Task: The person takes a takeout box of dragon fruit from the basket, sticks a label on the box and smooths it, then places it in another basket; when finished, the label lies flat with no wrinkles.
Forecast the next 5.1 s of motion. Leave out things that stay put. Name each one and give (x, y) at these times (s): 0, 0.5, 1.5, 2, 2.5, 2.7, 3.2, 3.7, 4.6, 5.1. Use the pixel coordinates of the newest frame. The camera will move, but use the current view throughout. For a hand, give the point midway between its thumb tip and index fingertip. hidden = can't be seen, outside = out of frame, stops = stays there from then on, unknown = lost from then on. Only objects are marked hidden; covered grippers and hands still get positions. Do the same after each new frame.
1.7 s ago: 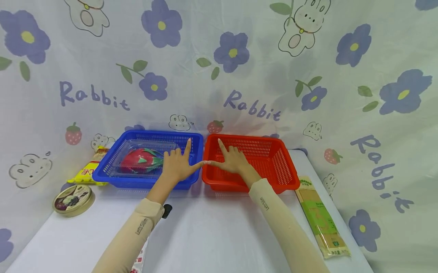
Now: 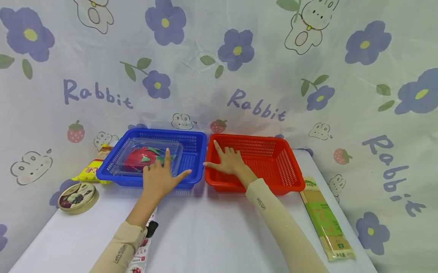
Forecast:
left hand: (173, 161) (165, 164) (155, 170) (151, 171) (149, 175) stops
right hand: (206, 152) (203, 152) (201, 152) (200, 151) (197, 150) (195, 151) (191, 151) (183, 153) (169, 159) (167, 161)

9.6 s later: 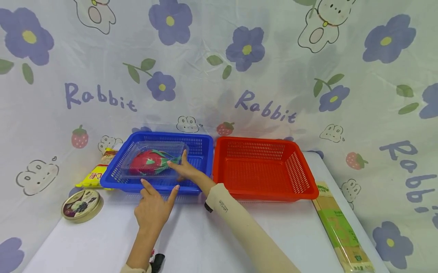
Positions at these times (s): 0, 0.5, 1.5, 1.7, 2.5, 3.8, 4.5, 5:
clear plastic takeout box of dragon fruit: (151, 159) (152, 160) (153, 160) (153, 160) (156, 160) (159, 157) (161, 156) (165, 157)
right hand: (172, 156) (173, 156) (175, 156) (176, 156) (178, 157) (183, 154) (187, 154) (191, 155)

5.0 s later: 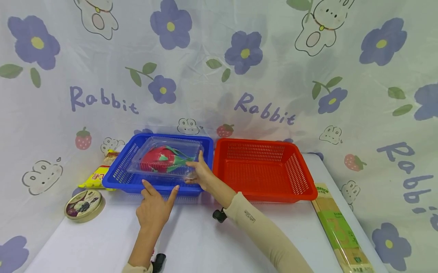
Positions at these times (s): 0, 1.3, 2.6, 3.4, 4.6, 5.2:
clear plastic takeout box of dragon fruit: (165, 158) (171, 157) (170, 160) (173, 159) (181, 162) (186, 165)
right hand: (191, 157) (197, 156) (198, 159) (202, 159) (212, 161) (217, 165)

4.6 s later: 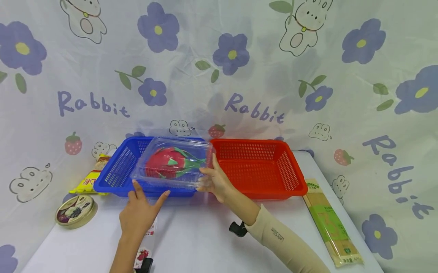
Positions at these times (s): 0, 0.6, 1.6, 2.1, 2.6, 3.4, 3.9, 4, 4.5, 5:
clear plastic takeout box of dragon fruit: (172, 162) (177, 165) (180, 176) (182, 179) (182, 184) (185, 188) (187, 190) (187, 191) (187, 193) (188, 199)
left hand: (144, 188) (139, 183) (146, 179) (149, 184) (151, 188) (152, 192) (155, 195) (155, 195) (155, 198) (155, 205)
right hand: (203, 161) (208, 164) (211, 172) (212, 176) (215, 182) (214, 187) (212, 192) (212, 192) (215, 197) (216, 204)

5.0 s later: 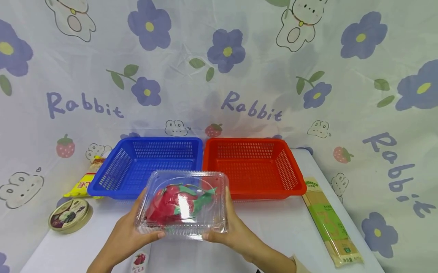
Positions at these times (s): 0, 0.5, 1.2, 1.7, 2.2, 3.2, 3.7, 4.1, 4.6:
clear plastic takeout box of dragon fruit: (183, 203) (184, 207) (186, 215) (189, 219) (192, 223) (195, 227) (197, 229) stops
left hand: (150, 210) (149, 214) (154, 224) (156, 227) (157, 231) (161, 234) (163, 238) (165, 239) (166, 240)
right hand: (212, 208) (212, 212) (215, 220) (218, 225) (221, 228) (223, 233) (224, 234) stops

